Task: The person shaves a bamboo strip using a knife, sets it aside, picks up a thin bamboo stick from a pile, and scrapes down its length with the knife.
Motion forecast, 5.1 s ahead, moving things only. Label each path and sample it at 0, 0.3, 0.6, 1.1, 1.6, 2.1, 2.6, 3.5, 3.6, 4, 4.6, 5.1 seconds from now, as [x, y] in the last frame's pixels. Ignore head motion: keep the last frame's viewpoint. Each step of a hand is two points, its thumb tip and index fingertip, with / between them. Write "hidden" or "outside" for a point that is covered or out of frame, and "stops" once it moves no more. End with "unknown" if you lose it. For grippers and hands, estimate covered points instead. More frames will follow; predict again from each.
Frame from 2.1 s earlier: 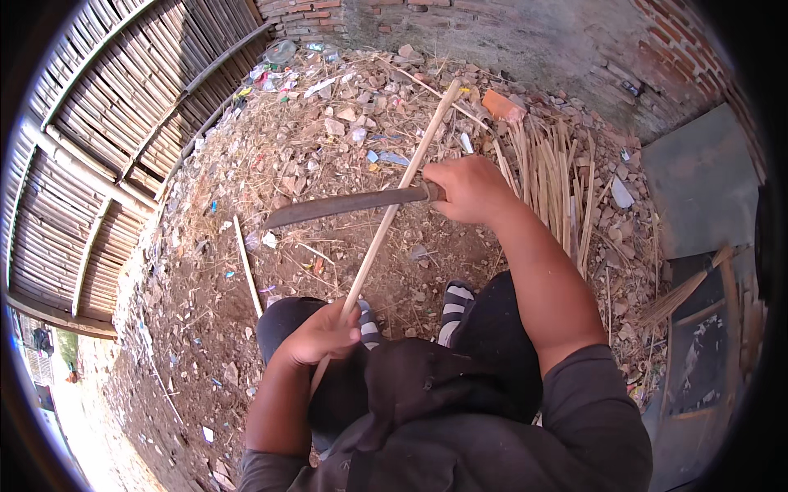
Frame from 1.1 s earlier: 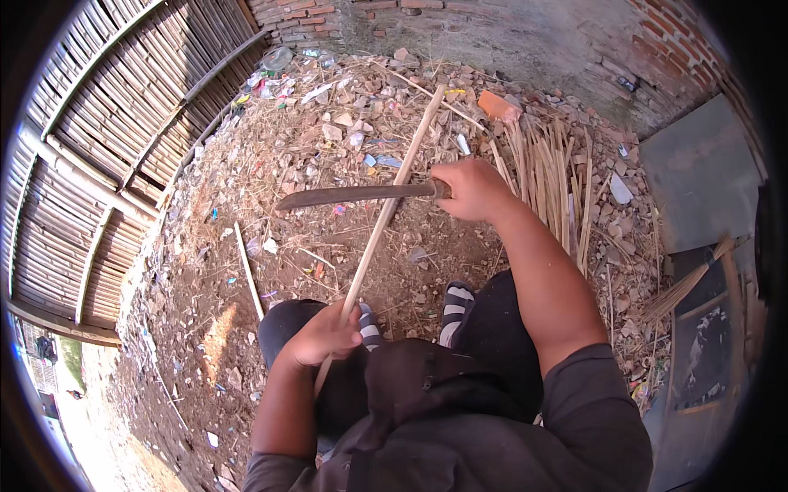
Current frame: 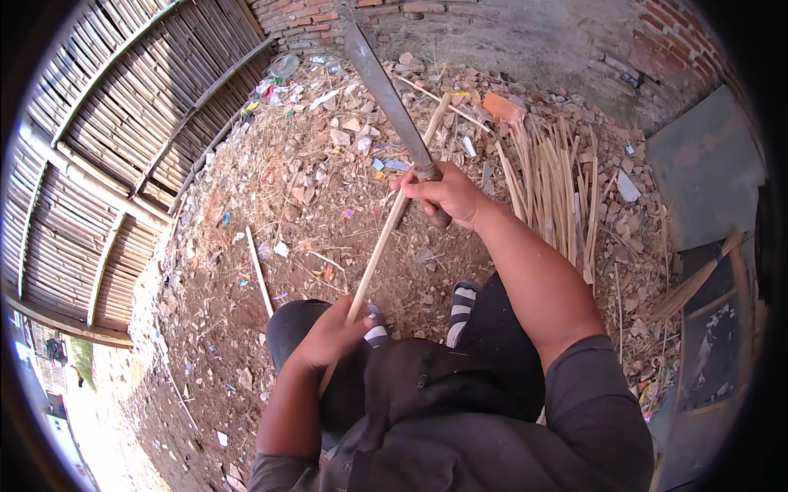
long bamboo strip: [383, 240] [394, 264] [405, 259] [356, 225] [367, 234] [368, 241] [368, 237] [367, 234] [362, 241] [357, 223] [356, 240] [350, 241]
long machete knife: [396, 113] [428, 117] [447, 109] [413, 105] [354, 193] [369, 190] [353, 194] [353, 186] [331, 256] [327, 252] [339, 231] [342, 214]
left hand: [375, 329]/[369, 320] [318, 380]/[300, 375] [329, 440]/[315, 441] [306, 402]/[300, 417] [302, 395]/[297, 408] [302, 395]/[296, 407] [302, 394]/[293, 408] [302, 393]/[294, 409] [302, 396]/[294, 411] [301, 397]/[293, 412] [299, 390]/[296, 402] [300, 390]/[296, 402]
right hand: [407, 189]/[407, 189] [431, 179]/[426, 175] [440, 162]/[435, 158] [434, 170]/[445, 165] [411, 221]/[411, 211] [416, 221]/[414, 204] [413, 228]/[408, 207] [411, 221]/[414, 208] [404, 241]/[405, 227] [395, 247]/[397, 232] [403, 250]/[398, 236] [405, 247]/[402, 236]

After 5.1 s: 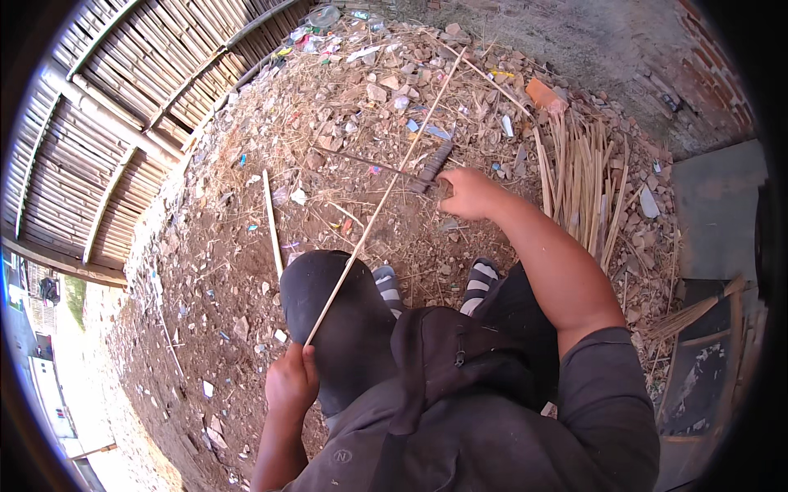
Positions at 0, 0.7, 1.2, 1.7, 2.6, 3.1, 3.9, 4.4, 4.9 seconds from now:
long bamboo strip: [385, 196] [401, 204] [389, 194] [388, 192] [400, 198] [397, 190] [373, 185] [384, 188] [390, 191]
long machete knife: [380, 166] [367, 222] [380, 173] [371, 193] [383, 167] [377, 164] [370, 188] [352, 236] [380, 171]
right hand: [442, 210]/[440, 199] [436, 231]/[440, 215] [435, 214]/[436, 200] [437, 213]/[433, 195] [438, 208]/[439, 196] [437, 203]/[435, 191] [441, 203]/[438, 193] [426, 229]/[422, 218] [439, 200]/[436, 188]

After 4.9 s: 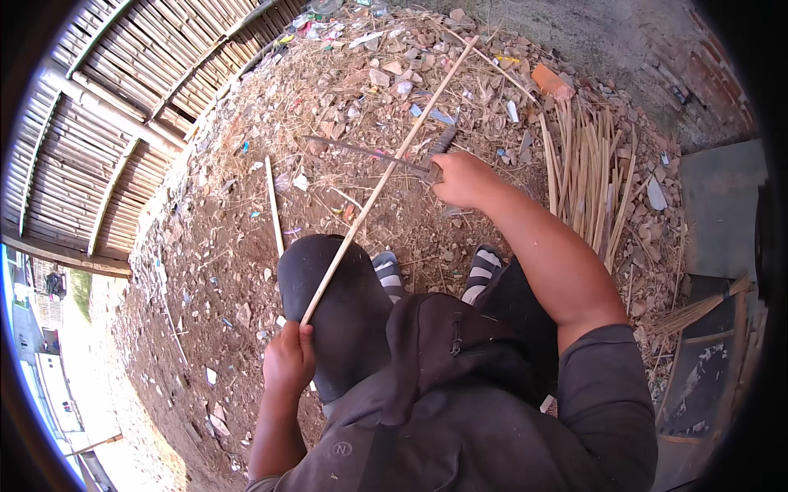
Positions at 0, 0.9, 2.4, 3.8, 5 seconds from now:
long bamboo strip: [387, 176] [374, 162] [390, 178] [383, 170] [381, 161]
long machete knife: [377, 155] [333, 229] [361, 179] [346, 185] [350, 192]
right hand: [438, 185]/[434, 172] [406, 223]/[403, 209] [426, 195]/[424, 182] [420, 199]/[415, 187] [418, 209]/[419, 195]

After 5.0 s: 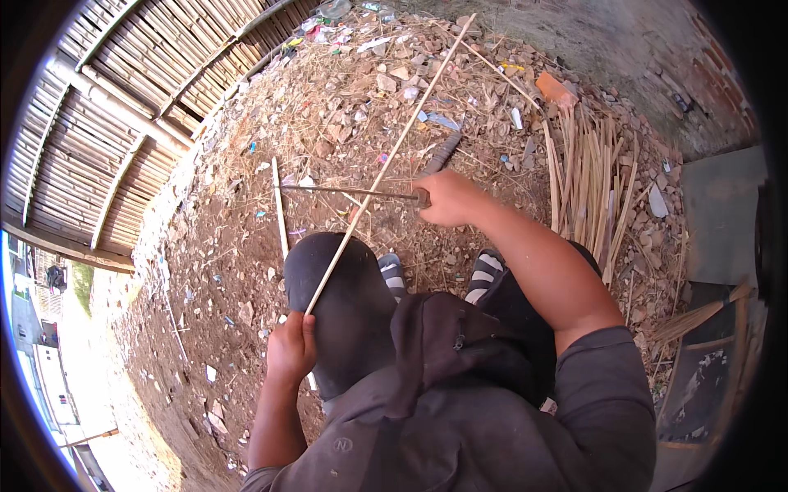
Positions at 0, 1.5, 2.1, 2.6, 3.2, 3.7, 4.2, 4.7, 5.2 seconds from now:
long bamboo strip: [388, 162] [408, 163] [378, 172] [396, 176] [390, 181] [389, 176] [387, 180] [398, 177] [397, 179]
long machete knife: [357, 192] [367, 190] [398, 114] [354, 192] [351, 206] [360, 188] [343, 216] [379, 157] [356, 194]
left hand: [310, 318]/[304, 328] [305, 320]/[298, 331] [300, 333]/[295, 330] [303, 330]/[299, 332] stops
right hand: [423, 211]/[425, 197] [437, 189]/[439, 176] [449, 167]/[458, 155] [427, 211]/[421, 196] [425, 217]/[419, 201] [429, 211]/[425, 197] [420, 222]/[410, 204] [443, 193]/[438, 181] [429, 209]/[429, 196]

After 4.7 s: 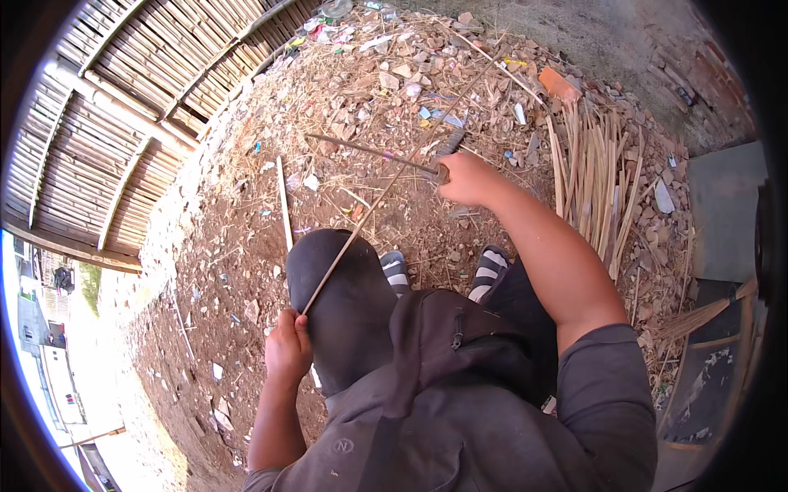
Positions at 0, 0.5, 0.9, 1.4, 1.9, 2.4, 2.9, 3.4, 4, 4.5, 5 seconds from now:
long bamboo strip: [399, 173] [399, 175] [391, 179] [403, 184] [402, 178] [397, 186] [409, 188] [413, 167] [415, 194] [402, 201] [400, 211]
long machete knife: [380, 154] [357, 190] [350, 209] [362, 191] [353, 193] [356, 202] [390, 139] [441, 82] [428, 91] [377, 189] [390, 154]
left hand: [302, 315]/[296, 318] [303, 321]/[297, 328] [305, 325]/[298, 340] [306, 322]/[298, 336] [305, 317]/[295, 332] [303, 321]/[295, 336] [303, 314]/[293, 328] [302, 336]/[301, 349] [396, 247]/[413, 247] [402, 241]/[400, 253] [416, 255]/[404, 253]
right hand: [444, 188]/[440, 176] [431, 204]/[430, 192] [424, 223]/[420, 207] [429, 212]/[427, 192] [421, 211]/[420, 200] [431, 215]/[433, 199] [452, 184]/[453, 172] [435, 151]/[434, 151] [431, 167]/[427, 163] [445, 201]/[445, 182] [450, 186]/[450, 178]

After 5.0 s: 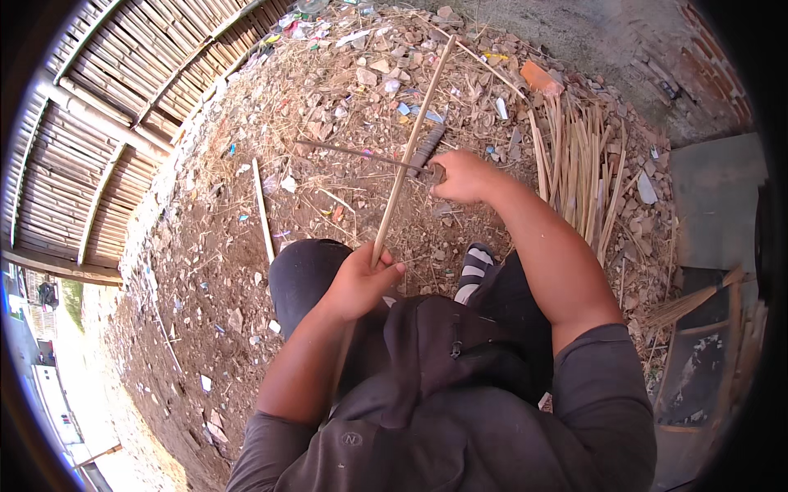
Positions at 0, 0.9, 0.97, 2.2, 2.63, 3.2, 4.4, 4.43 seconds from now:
long bamboo strip: [387, 218] [385, 210] [387, 209] [383, 200] [384, 199] [370, 198] [403, 208] [400, 206]
long machete knife: [373, 157] [359, 198] [360, 190] [371, 145] [359, 172] [349, 202] [409, 108] [397, 121]
left hand: [405, 263]/[392, 261] [391, 264]/[382, 254] [392, 264]/[384, 254] [385, 238]/[386, 251] [374, 230]/[388, 234] [384, 239]/[374, 250] [404, 274]/[390, 266] [402, 272]/[389, 265]
right hand: [437, 189]/[436, 181] [437, 198]/[436, 188] [439, 195]/[438, 188] [433, 178]/[436, 164] [422, 197]/[429, 180] [417, 208]/[429, 192] [459, 164]/[458, 154] [454, 175]/[452, 164]

